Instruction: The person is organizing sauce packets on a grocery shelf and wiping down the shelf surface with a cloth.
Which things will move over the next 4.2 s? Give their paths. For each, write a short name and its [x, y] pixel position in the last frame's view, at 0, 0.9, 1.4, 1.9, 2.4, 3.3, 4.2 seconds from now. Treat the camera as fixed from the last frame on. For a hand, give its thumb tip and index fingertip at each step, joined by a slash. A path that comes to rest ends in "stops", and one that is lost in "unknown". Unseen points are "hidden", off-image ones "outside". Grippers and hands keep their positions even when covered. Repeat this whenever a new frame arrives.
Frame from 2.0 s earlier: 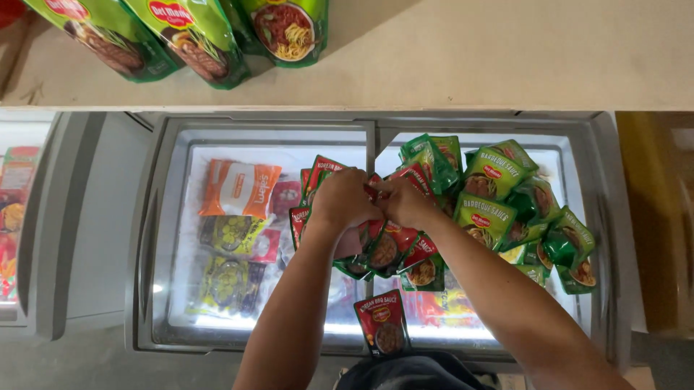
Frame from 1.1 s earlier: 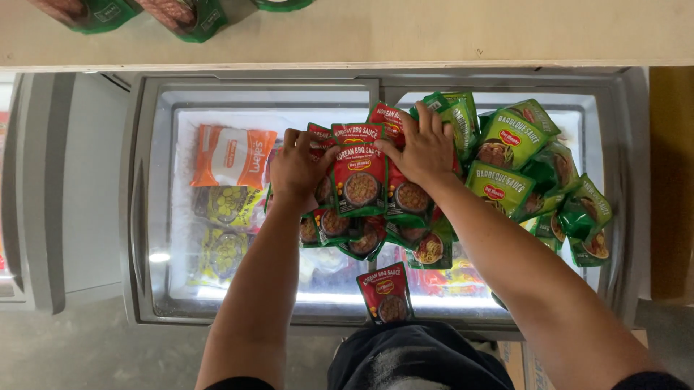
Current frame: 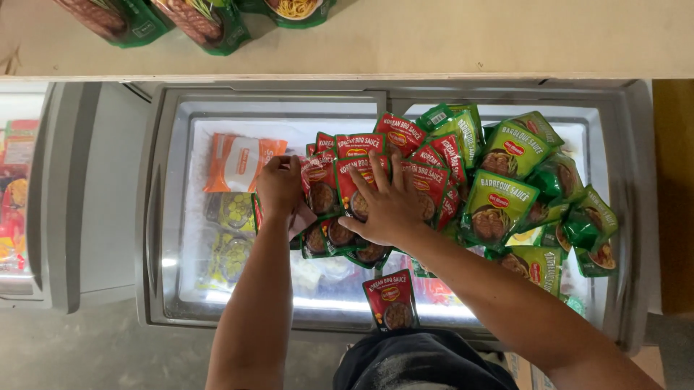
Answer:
pink cloth: [303, 220] [235, 136] [172, 132] hidden hidden hidden [441, 242]
bunch of red Korean BBQ sauce pouches: [356, 182] [340, 205] stops
bunch of green sauce pouches: [201, 22] [201, 22] outside outside [251, 5] [511, 140] [506, 171]
green barbecue sauce pouch: [204, 24] [204, 24] [199, 36] [242, 24] [303, 53] [477, 216] [457, 186]
left hand: [295, 156]/[292, 161] [259, 95]/[186, 77] [173, 25]/outside [257, 56]/outside [320, 94]/outside [538, 261]/[467, 142] [497, 217]/[455, 135]
right hand: [342, 222]/[351, 165] [283, 144]/[273, 105] [247, 1]/outside outside [306, 32]/outside [544, 202]/[545, 188] [497, 190]/[497, 165]

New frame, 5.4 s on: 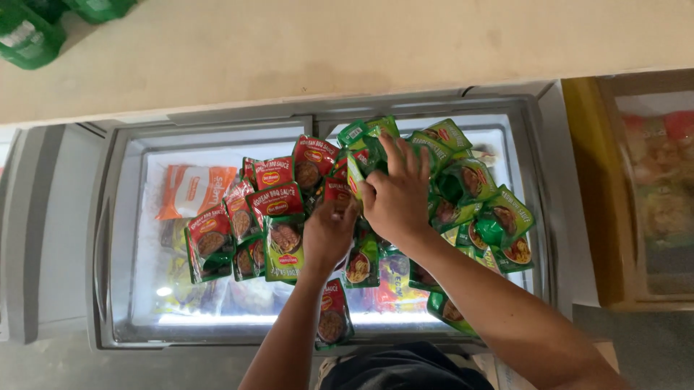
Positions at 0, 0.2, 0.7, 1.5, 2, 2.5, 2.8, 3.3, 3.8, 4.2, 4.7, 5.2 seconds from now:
pink cloth: [340, 260] [359, 260] [422, 297] [477, 293] [507, 295] [503, 286] [496, 287] [489, 287] [518, 292] [523, 290] [507, 273] [459, 247]
bunch of green sauce pouches: [374, 168] [396, 241] stops
green barbecue sauce pouch: [360, 173] [366, 174] [459, 230] [466, 223] [466, 244] [471, 226] [473, 240] [468, 248] [478, 258] [470, 279] [474, 275] [439, 228]
left hand: [356, 204]/[344, 210] [366, 197]/[339, 173] [451, 243]/[441, 242] [471, 243]/[472, 234] [461, 247]/[462, 236] [477, 262]/[445, 206] [462, 267]/[467, 228] [454, 256]/[470, 231] [510, 284]/[488, 230] [471, 254]/[463, 245] [461, 248]/[475, 239] [414, 217]/[447, 214]
right hand: [364, 186]/[377, 191] [395, 171]/[396, 171] [501, 200]/[489, 204] [511, 271]/[483, 251] [487, 273]/[488, 228] [491, 259]/[485, 227] [484, 262]/[481, 233] [489, 258]/[480, 237] [507, 258]/[496, 248] [499, 269]/[487, 253] [493, 240]/[483, 246] [479, 264]/[475, 241]

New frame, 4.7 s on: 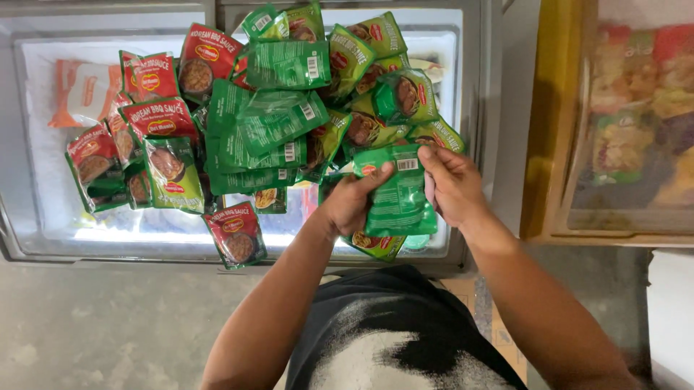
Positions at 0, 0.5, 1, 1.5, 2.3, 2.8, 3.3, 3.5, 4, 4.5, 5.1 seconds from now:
pink cloth: [430, 191] [377, 156] [425, 156] [437, 145] [454, 132] hidden hidden hidden hidden [417, 183] [444, 175]
green barbecue sauce pouch: [396, 191] [366, 137] [372, 148] [412, 165] [409, 156] [399, 137] [402, 140] [405, 129] [395, 122] [401, 122] [398, 137]
left hand: [382, 159]/[403, 152] [337, 121]/[378, 123] [350, 122]/[380, 123] [382, 154]/[392, 163] [367, 146]/[388, 152] [396, 146]/[402, 139] [381, 153]/[381, 118] [381, 150]/[387, 114] [375, 160]/[379, 138] [379, 171]/[380, 132] [383, 151]/[395, 150]
right hand: [422, 155]/[412, 161] [397, 176]/[394, 149] [394, 187]/[399, 150] [451, 140]/[442, 152] [470, 114]/[460, 104] [416, 160]/[415, 142] [416, 171]/[412, 149] [411, 166]/[422, 156] [417, 156]/[414, 129] [432, 154]/[426, 142] [452, 128]/[442, 141]

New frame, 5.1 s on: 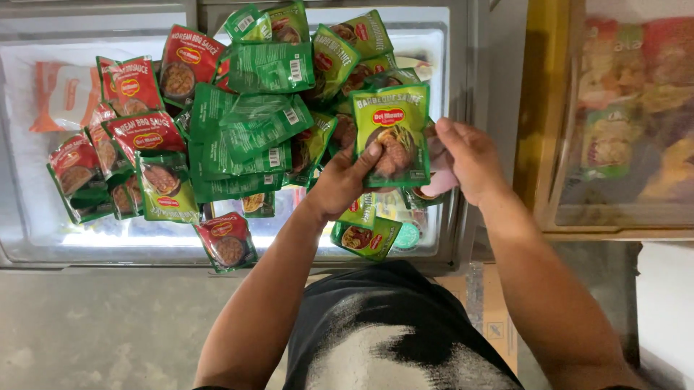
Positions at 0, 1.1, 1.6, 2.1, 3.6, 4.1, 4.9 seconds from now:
pink cloth: [439, 173] [436, 185] [437, 181] [438, 177] outside [533, 34] [518, 33]
green barbecue sauce pouch: [393, 135] [396, 167] [389, 157] [406, 152] outside outside outside
left hand: [377, 150]/[390, 148] [366, 142]/[388, 153] [358, 141]/[382, 149] [369, 131]/[389, 135] outside outside outside
right hand: [447, 125]/[437, 139] [446, 133]/[440, 151] [419, 152]/[417, 172] [434, 144]/[432, 144] outside outside outside

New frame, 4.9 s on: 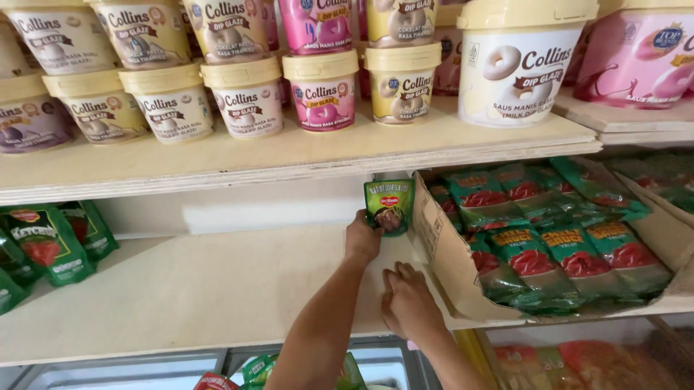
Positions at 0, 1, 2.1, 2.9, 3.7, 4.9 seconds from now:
pink cloth: [412, 344] [412, 347] [409, 348] hidden [389, 357] outside
left hand: [381, 230]/[370, 215] [382, 229]/[370, 212] [389, 232]/[371, 211] [391, 237]/[353, 211] [377, 368]/[377, 356] outside
right hand: [388, 295]/[388, 269] [393, 301]/[391, 275] [390, 299]/[391, 275] [391, 298]/[393, 275] [403, 344]/[396, 347] outside

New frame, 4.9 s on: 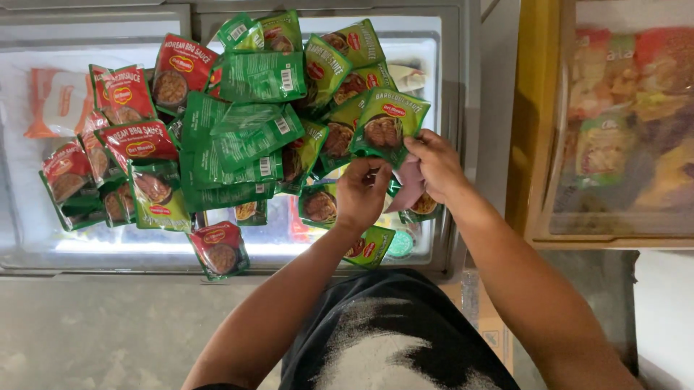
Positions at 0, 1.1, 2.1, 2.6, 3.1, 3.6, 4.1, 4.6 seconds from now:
pink cloth: [408, 186] [406, 194] [412, 199] [407, 186] [398, 165] [403, 182] [421, 200] [422, 184]
green barbecue sauce pouch: [387, 126] [380, 125] [390, 132] [389, 119] [389, 83] [385, 107] [392, 137] [394, 150]
left hand: [386, 167]/[380, 166] [363, 160]/[364, 127] [388, 160]/[384, 128] [374, 152]/[380, 124] [375, 120]/[359, 88] [383, 136]/[382, 120] [386, 173]/[384, 142] [383, 183]/[381, 167]
right hand: [408, 137]/[406, 143] [399, 165]/[389, 133] [403, 160]/[400, 138] [398, 150]/[398, 134] [405, 124]/[404, 114] [407, 152]/[400, 139] [408, 167]/[405, 155] [425, 134]/[419, 137]

